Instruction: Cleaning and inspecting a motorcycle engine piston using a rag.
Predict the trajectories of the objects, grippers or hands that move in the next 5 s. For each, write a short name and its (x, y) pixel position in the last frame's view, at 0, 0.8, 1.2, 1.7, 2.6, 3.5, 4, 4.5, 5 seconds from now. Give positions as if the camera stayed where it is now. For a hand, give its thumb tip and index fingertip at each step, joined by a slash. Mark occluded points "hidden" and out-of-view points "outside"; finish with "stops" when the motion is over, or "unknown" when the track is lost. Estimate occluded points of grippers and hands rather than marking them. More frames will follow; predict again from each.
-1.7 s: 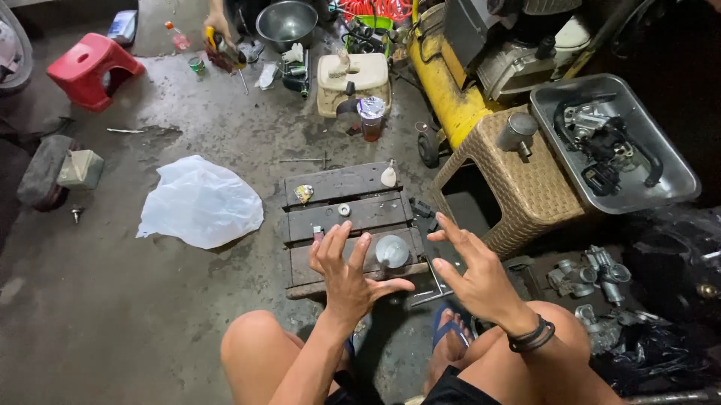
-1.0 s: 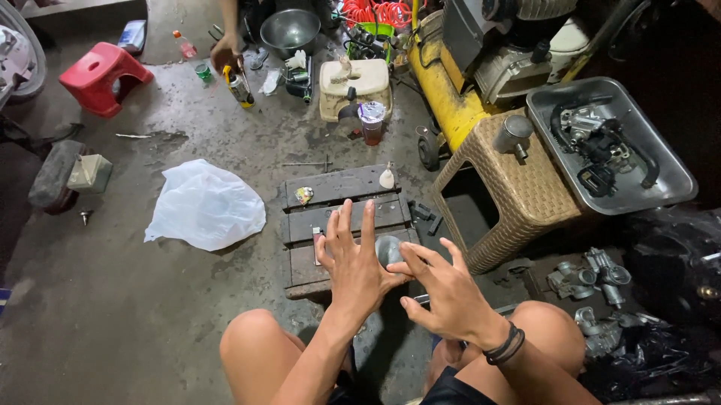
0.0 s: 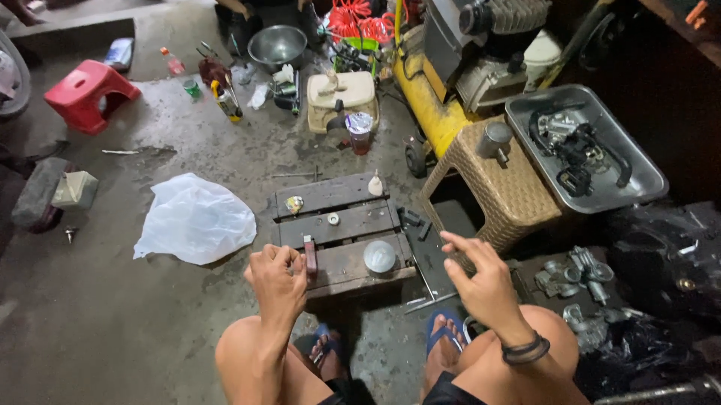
dirty grey rag: (507, 271) (507, 271) (507, 271) (501, 263) (581, 318) (469, 255) (464, 241) (446, 243) (441, 239)
left hand: (308, 256)/(299, 272) (447, 323)/(458, 307) (464, 320)/(456, 322) (456, 323)/(454, 315) (546, 312)/(539, 269) (447, 251)/(451, 232) (429, 244)/(435, 234) (434, 236)/(426, 207) (436, 241)/(434, 224)
right hand: (445, 262)/(440, 235) (681, 370)/(699, 338) (628, 357)/(635, 333) (498, 259)/(496, 260) (599, 282)/(584, 265) (494, 234)/(487, 208) (489, 234)/(492, 230) (449, 264)/(433, 230) (450, 250)/(445, 239)

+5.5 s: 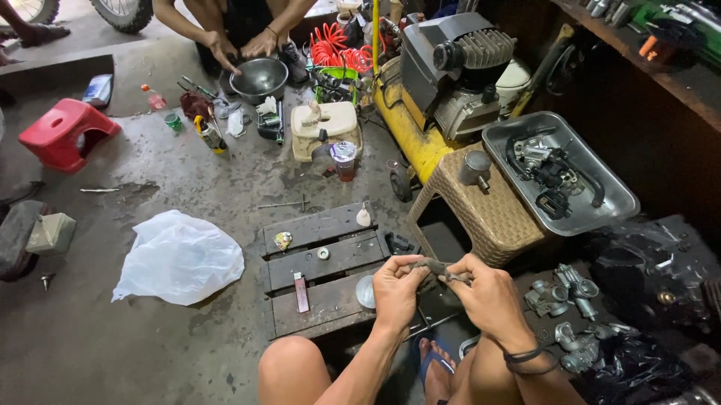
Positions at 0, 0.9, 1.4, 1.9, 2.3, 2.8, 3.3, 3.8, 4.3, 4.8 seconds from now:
dirty grey rag: (434, 271) (477, 265) (454, 282) (441, 287) (443, 282) (477, 276) (461, 289) (449, 321) (441, 341) (404, 293)
left hand: (424, 270)/(421, 260) (448, 290)/(446, 278) (444, 287)/(442, 263) (433, 287)/(429, 271) (432, 281)/(433, 270) (455, 293)/(466, 281) (440, 311)/(436, 312) (428, 348)/(430, 337) (364, 338)/(365, 321) (377, 317)/(355, 284)
right hand: (450, 282)/(454, 277) (494, 261)/(487, 244) (466, 284)/(457, 271) (456, 292)/(443, 279) (461, 290)/(462, 283) (501, 264)/(490, 258) (481, 276)/(469, 268) (463, 321)/(468, 311) (470, 315)/(457, 297) (420, 285)/(407, 270)

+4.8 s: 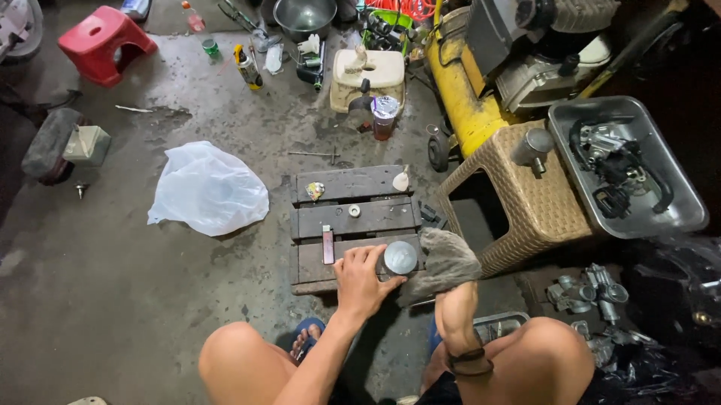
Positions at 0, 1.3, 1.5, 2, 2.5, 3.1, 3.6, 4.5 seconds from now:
dirty grey rag: (442, 266) (448, 267) (410, 277) (405, 267) (391, 258) (394, 247) stops
left hand: (404, 283)/(386, 247) (400, 268)/(383, 240) (398, 271)/(383, 240) (373, 271)/(382, 237) (372, 268)/(382, 240) (381, 267)/(382, 239) stops
right hand: (461, 260)/(449, 243) (446, 289)/(449, 285) (409, 282)/(423, 249) (386, 290)/(407, 251) (387, 268)/(404, 230) (386, 294)/(406, 252) (378, 277)/(399, 234) (374, 285)/(396, 239)

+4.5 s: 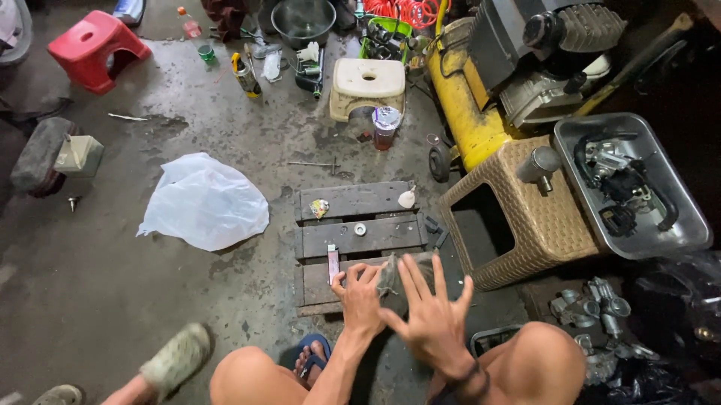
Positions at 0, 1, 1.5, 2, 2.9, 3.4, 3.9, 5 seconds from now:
dirty grey rag: (397, 276) (396, 268) (397, 268) (397, 271) (399, 278) (404, 275) (393, 279) (401, 291)
left hand: (390, 291)/(390, 263) (389, 287)/(387, 264) (389, 291)/(386, 266) (373, 296)/(385, 263) (388, 289)/(384, 262) (397, 297)/(381, 267) (385, 294)/(381, 273) (396, 293)/(398, 258)
right hand: (379, 312)/(402, 263) (376, 313)/(397, 264) (367, 308)/(391, 261) (374, 330)/(394, 280) (383, 325)/(396, 278) (365, 311)/(380, 265) (366, 313)/(375, 266) (414, 280)/(413, 260)

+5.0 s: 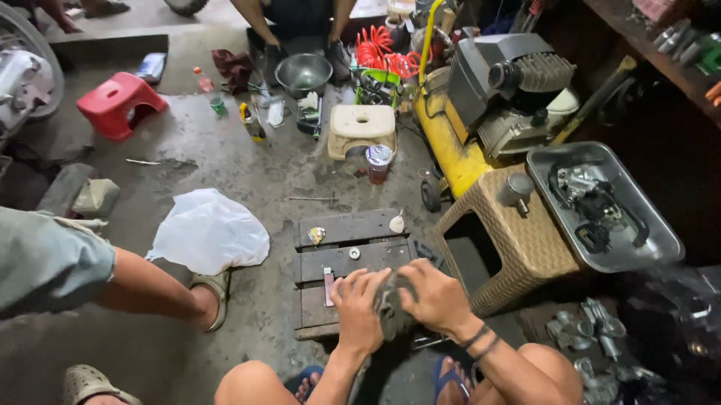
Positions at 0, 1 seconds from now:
dirty grey rag: (392, 300) (400, 286)
left hand: (388, 303)/(388, 270) (403, 281)/(395, 261)
right hand: (403, 290)/(401, 271) (416, 259)/(400, 268)

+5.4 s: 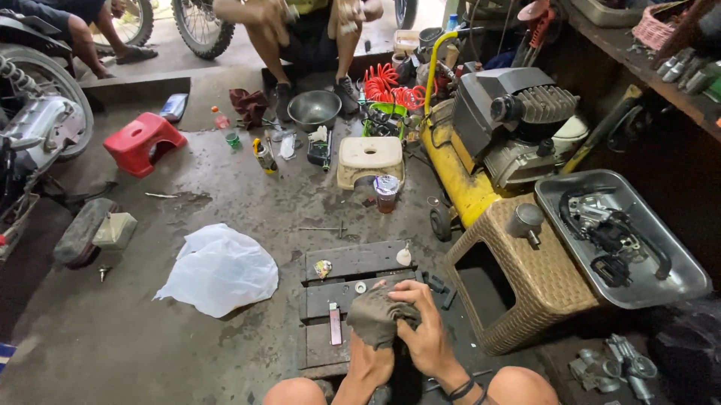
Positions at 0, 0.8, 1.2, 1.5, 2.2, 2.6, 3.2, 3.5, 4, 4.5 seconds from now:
silver engine piston: hidden (461, 305) (471, 304) (438, 307) (379, 302) (401, 303) (379, 301) (380, 305) (383, 311) (383, 311)
dirty grey rag: (379, 316) (478, 331) (474, 336) (457, 332) (378, 331) (413, 319) (388, 331) (391, 337) (394, 343) (389, 345)
right hand: (393, 322)/(390, 299) (468, 299)/(456, 283) (470, 295)/(458, 282) (447, 304)/(437, 293) (381, 323)/(381, 288) (405, 307)/(401, 289) (391, 326)/(388, 289) (410, 346)/(384, 310) (402, 347)/(388, 314) (394, 353)/(390, 304)

